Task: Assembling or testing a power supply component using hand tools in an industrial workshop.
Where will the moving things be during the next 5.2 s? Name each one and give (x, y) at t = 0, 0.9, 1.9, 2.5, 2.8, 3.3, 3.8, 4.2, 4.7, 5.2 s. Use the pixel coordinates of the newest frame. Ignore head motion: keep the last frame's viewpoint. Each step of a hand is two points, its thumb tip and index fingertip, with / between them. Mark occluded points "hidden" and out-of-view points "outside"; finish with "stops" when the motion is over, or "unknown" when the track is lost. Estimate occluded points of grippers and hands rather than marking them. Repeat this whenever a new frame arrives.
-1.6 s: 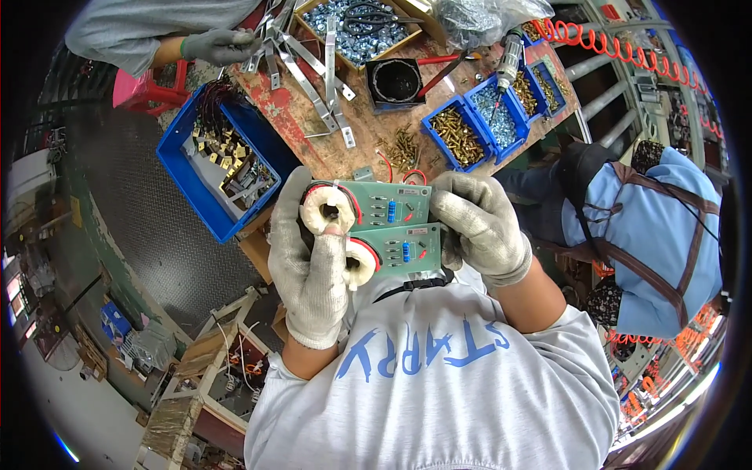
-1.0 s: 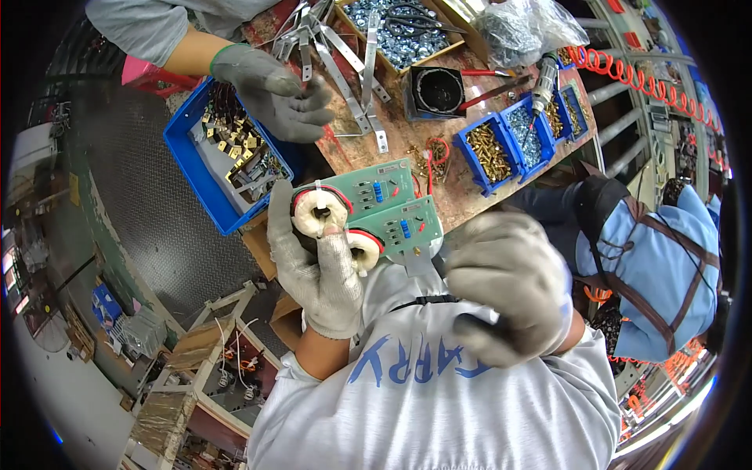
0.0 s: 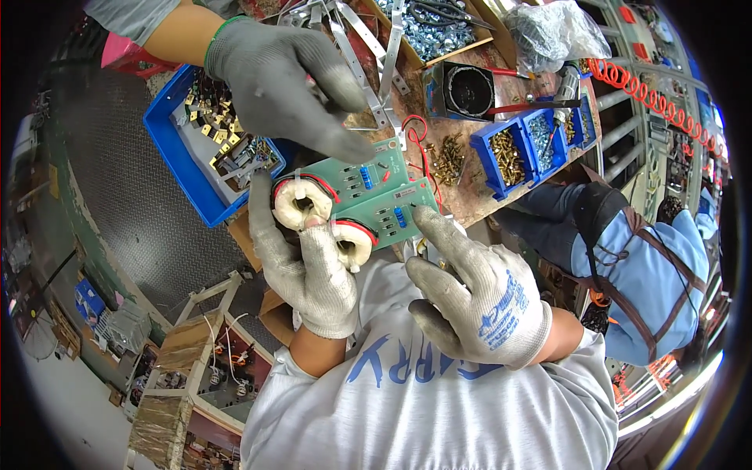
pair of green circuit boards with toroid coils: (356, 201) (367, 191) (356, 187) (359, 193) (352, 186) (477, 439) (440, 327) (418, 297) (451, 353) hidden
left hand: (310, 215)/(261, 174) (313, 206)/(282, 165) (317, 210)/(289, 163) (321, 211)/(292, 170) (314, 205)/(287, 167) (315, 179)/(294, 153) (305, 159)/(281, 139) (297, 162)/(272, 143) (288, 159)/(275, 138) (353, 181)/(333, 155)
right hand: (432, 313)/(419, 267) (436, 309)/(427, 263) (435, 309)/(428, 261) (436, 308)/(430, 262) (436, 306)/(428, 259) (427, 289)/(428, 248) (466, 292)/(471, 253) (472, 304)/(480, 266) (472, 311)/(478, 271) (475, 301)/(482, 264)

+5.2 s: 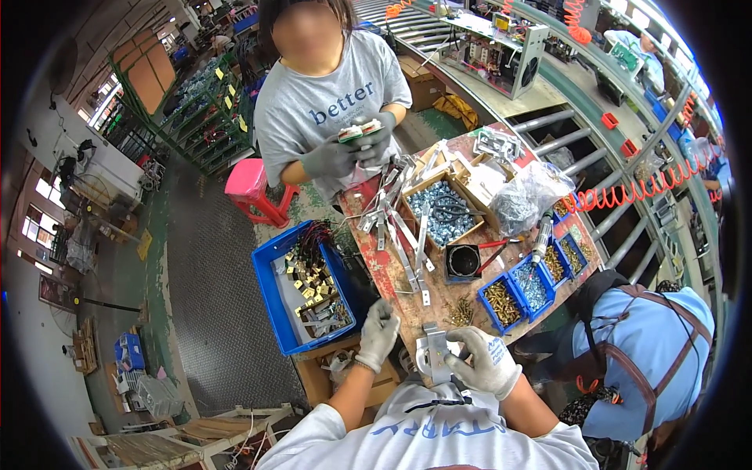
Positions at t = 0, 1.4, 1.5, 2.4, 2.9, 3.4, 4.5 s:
left hand: (395, 315)/(385, 301) (432, 340)/(432, 328) (431, 339)/(431, 327) (437, 372)/(425, 324) (441, 389)/(434, 332) (443, 385)/(425, 327) (438, 374)/(429, 332)
right hand: (449, 359)/(453, 338) (455, 351)/(459, 331) (454, 350)/(459, 330) (447, 356)/(458, 335) (443, 350)/(447, 329) (448, 347)/(446, 333) (444, 344)/(441, 322)

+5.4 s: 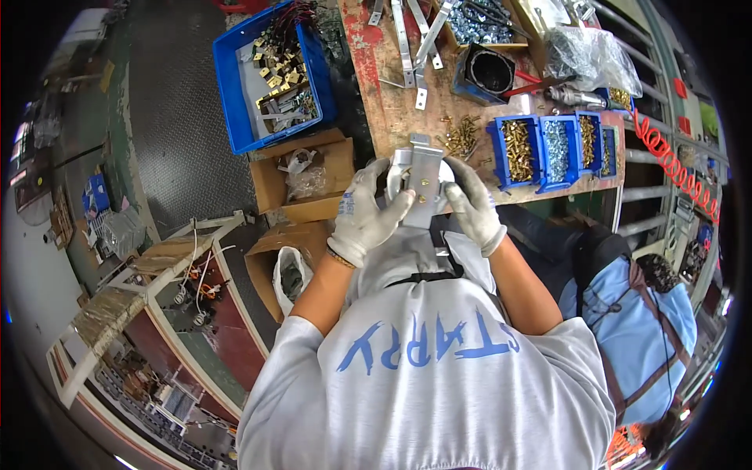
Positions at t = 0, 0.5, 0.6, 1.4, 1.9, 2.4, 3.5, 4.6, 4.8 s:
metal coil assembly with mounting bracket: (421, 179) (471, 188) (467, 186) (324, 304) (269, 266) (252, 224) (280, 223) (287, 217) (290, 228)
left hand: (416, 198)/(384, 156) (444, 189)/(383, 159) (448, 189)/(382, 158) (335, 272)/(283, 261) (306, 261)/(267, 261) (300, 227)/(265, 226) (311, 215)/(291, 231) (324, 209)/(308, 212) (319, 215)/(308, 221)
right hand: (448, 187)/(449, 162) (464, 190)/(454, 176) (471, 185)/(459, 174) (442, 170)/(431, 155) (373, 139)/(368, 119) stops

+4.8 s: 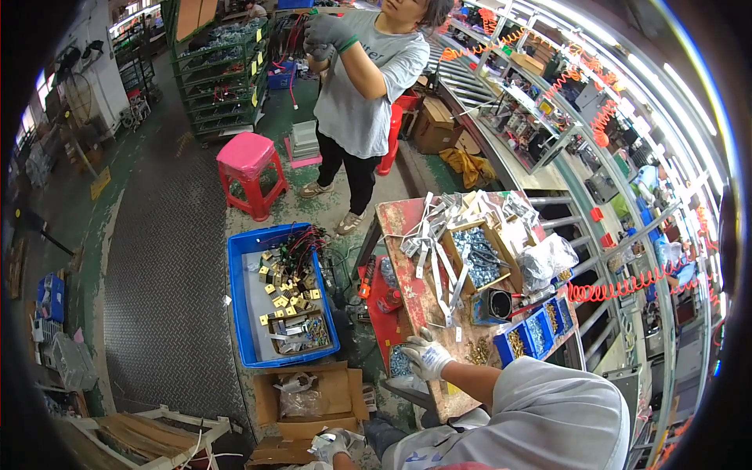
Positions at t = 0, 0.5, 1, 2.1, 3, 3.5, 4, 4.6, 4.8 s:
metal coil assembly with mounting bracket: (333, 444) (318, 423) (329, 422) (328, 388) (335, 390) stops
ribbed aluminium coil with black-sleeved lead: (297, 382) (297, 382) (297, 382) (297, 382) (299, 390) (296, 391) (316, 427) (500, 396) (490, 391)
left hand: (337, 431)/(322, 438) (329, 418)/(308, 426) (336, 416)/(323, 420) (342, 399)/(322, 388) (309, 390)/(312, 391) (304, 399)/(307, 397) (328, 462)/(334, 469) (463, 438)/(448, 414) (453, 405)/(423, 377)
right hand: (412, 365)/(403, 348) (414, 367)/(404, 349) (415, 368)/(404, 352) (435, 362)/(430, 342) (439, 361)/(434, 342) (432, 361)/(427, 343) (387, 400)/(372, 383) (526, 366)/(480, 366) (503, 365)/(475, 356)

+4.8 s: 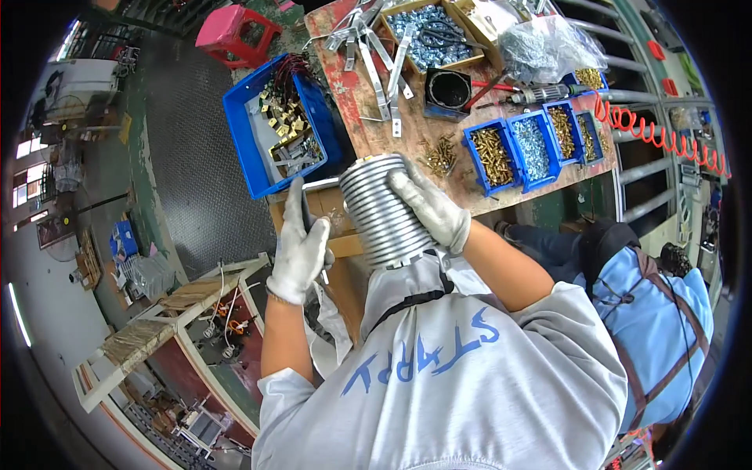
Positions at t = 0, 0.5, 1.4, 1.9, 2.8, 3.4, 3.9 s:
ribbed aluminium coil with black-sleeved lead: (387, 213) (415, 232) (411, 191) stops
flat steel mounting bracket: hidden hidden hidden hidden hidden (254, 322) (374, 321)
left hand: (323, 223)/(296, 186) (378, 256)/(380, 237) (338, 300)/(339, 301) (318, 313)/(317, 319) (319, 330)/(309, 332) (236, 334)/(232, 326) (391, 339)/(362, 275)
right hand: (393, 176)/(388, 161) (437, 209)/(423, 196) (460, 157)/(446, 166) (439, 260)/(446, 271) (391, 284)/(392, 281) (380, 302)/(379, 279) (417, 316)/(414, 292)

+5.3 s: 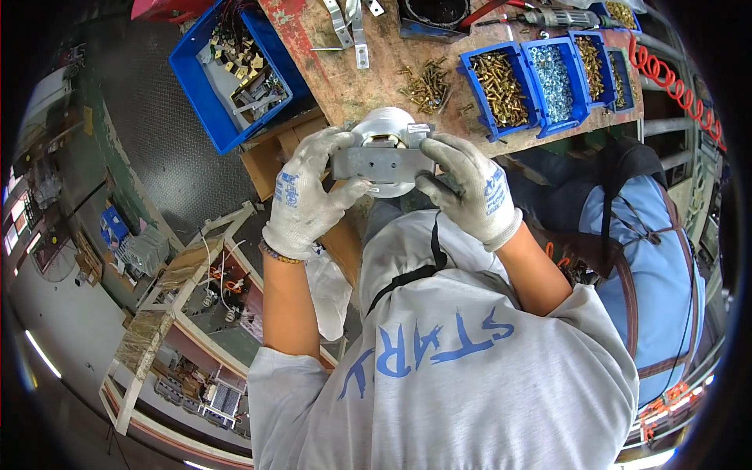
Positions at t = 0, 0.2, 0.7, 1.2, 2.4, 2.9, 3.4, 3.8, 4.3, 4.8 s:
pneumatic screwdriver with red coiled hose: (564, 19) (564, 19) (564, 19) (564, 19) (564, 19) (564, 19) (539, 14) hidden (682, 319) (639, 337)
small handful of brass screws: hidden hidden hidden hidden (378, 176) (354, 224) (358, 240) (360, 242) (364, 244) (367, 246)
left hand: (363, 182)/(349, 138) (355, 183)/(344, 139) (341, 220)/(300, 169) (354, 238)/(326, 194) (354, 162)/(384, 151) (331, 177)/(361, 189) (343, 211)/(359, 202) (420, 212)/(410, 190) (540, 251)/(519, 226) (383, 237)/(382, 214)
right hand: (423, 186)/(425, 144) (417, 186)/(419, 147) (433, 103)/(425, 82) (409, 91)/(406, 88) (411, 117)/(421, 112) (592, 17)/(597, 27) (587, 1)/(593, 14) unknown

